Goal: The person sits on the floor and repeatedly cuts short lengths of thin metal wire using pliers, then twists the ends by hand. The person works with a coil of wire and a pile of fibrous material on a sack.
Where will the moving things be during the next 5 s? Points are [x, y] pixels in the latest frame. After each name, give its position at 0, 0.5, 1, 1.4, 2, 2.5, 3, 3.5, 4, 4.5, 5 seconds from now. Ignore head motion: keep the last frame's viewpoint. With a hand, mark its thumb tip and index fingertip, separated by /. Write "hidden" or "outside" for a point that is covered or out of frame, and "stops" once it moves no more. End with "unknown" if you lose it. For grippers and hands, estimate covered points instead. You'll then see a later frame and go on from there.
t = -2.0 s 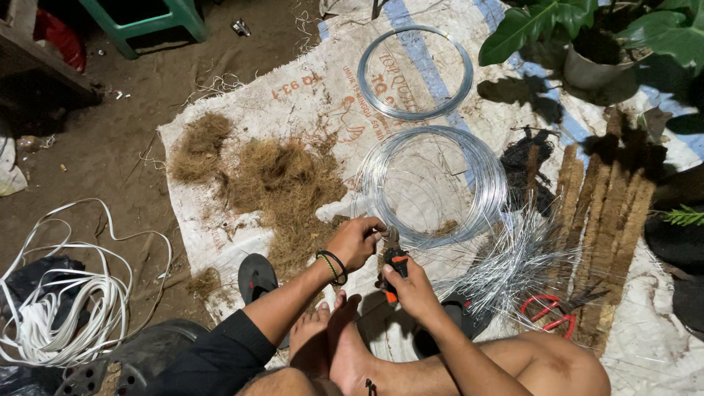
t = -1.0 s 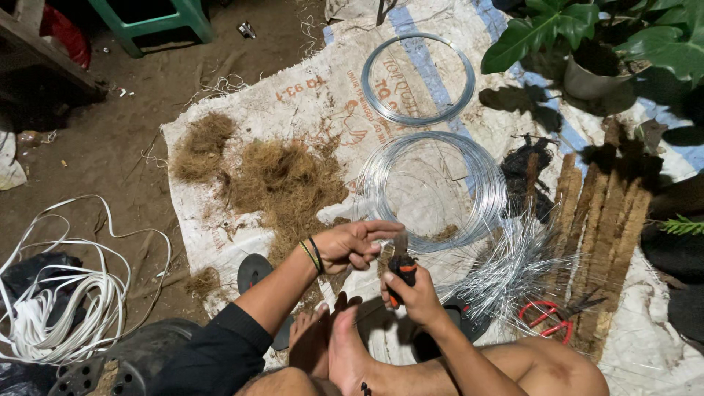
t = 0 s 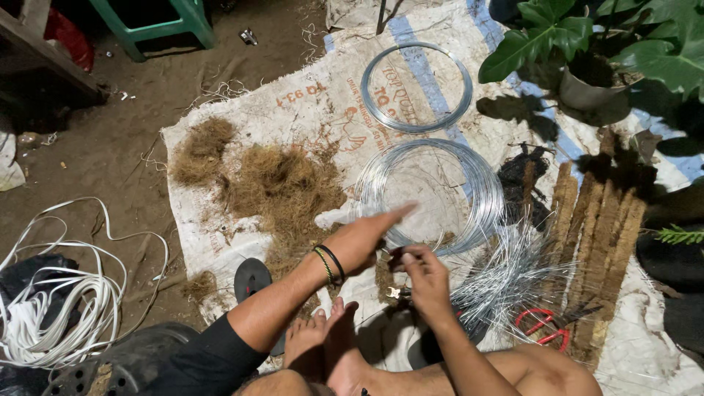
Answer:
length of thin metal wire: [396, 236] [406, 248] [424, 243] [416, 246] [418, 242] [420, 252] [412, 253] [413, 251] [368, 218] [331, 216] [328, 212]
left hand: [371, 249]/[408, 205] [395, 211]/[402, 212] [416, 207]/[418, 216] [426, 227]/[411, 224] [412, 224]/[411, 206] [422, 245]/[422, 224] [416, 236]/[413, 227] [415, 240]/[418, 227] [326, 161]/[325, 167] [261, 149]/[259, 157] [267, 162]/[267, 164]
right hand: [407, 255]/[398, 249] [424, 264]/[422, 256] [431, 256]/[426, 247] [425, 259]/[420, 247] [422, 260]/[421, 240] [423, 259]/[420, 242] [416, 263]/[411, 256] [417, 262]/[411, 259] [403, 258]/[395, 259] [394, 263]/[389, 269] [394, 266]/[391, 273]

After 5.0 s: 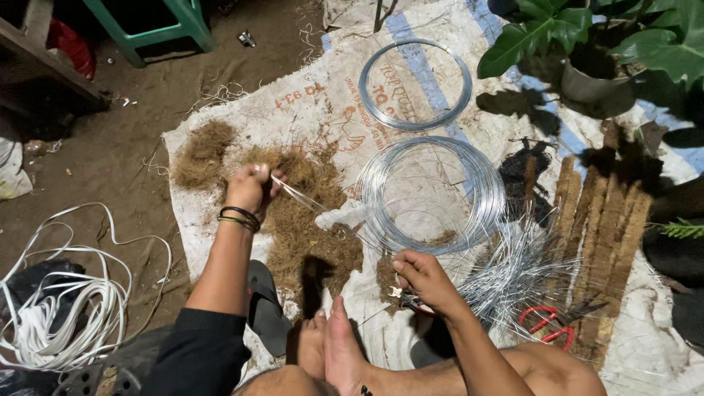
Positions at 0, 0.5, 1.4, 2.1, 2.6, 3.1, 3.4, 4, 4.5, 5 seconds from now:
length of thin metal wire: [327, 211] [354, 258] [332, 242] [414, 248] [446, 260] [402, 242] [355, 224] [328, 217] [390, 242] [368, 226]
left hand: [266, 163]/[265, 165] [375, 271]/[383, 265] [369, 259]/[375, 254] [408, 250]/[402, 248] [436, 266]/[437, 271] [402, 216]/[405, 218] [317, 173]/[319, 177] [291, 174]/[295, 177] [386, 210]/[386, 217] [330, 177]/[332, 185]
right hand: [393, 264]/[391, 270] [391, 274]/[391, 271] [403, 268]/[406, 265] [428, 245]/[425, 240] [462, 248]/[453, 245] [397, 260]/[401, 236] [384, 260]/[380, 254] [377, 268]/[396, 231] [395, 249]/[399, 237] [391, 253]/[389, 246]

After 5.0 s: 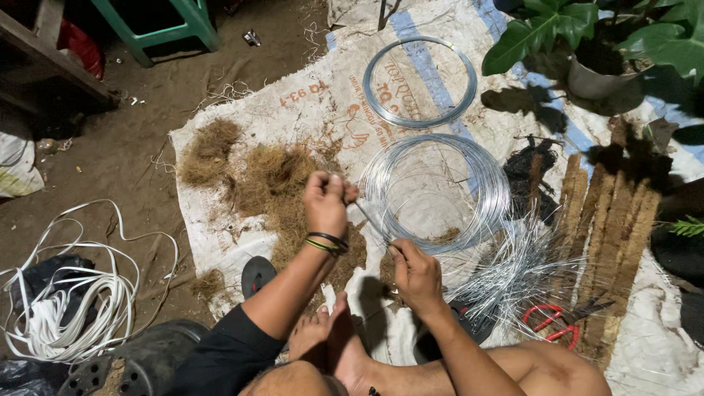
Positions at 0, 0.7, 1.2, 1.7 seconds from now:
length of thin metal wire: [373, 222] [325, 216] [377, 266] [368, 249]
left hand: [335, 174]/[336, 181] [262, 176]/[262, 177] [362, 267]/[368, 263] [350, 221]/[352, 218]
right hand: [395, 250]/[393, 243] [391, 254]/[389, 258] [382, 270]/[381, 268] [378, 269]/[386, 264]

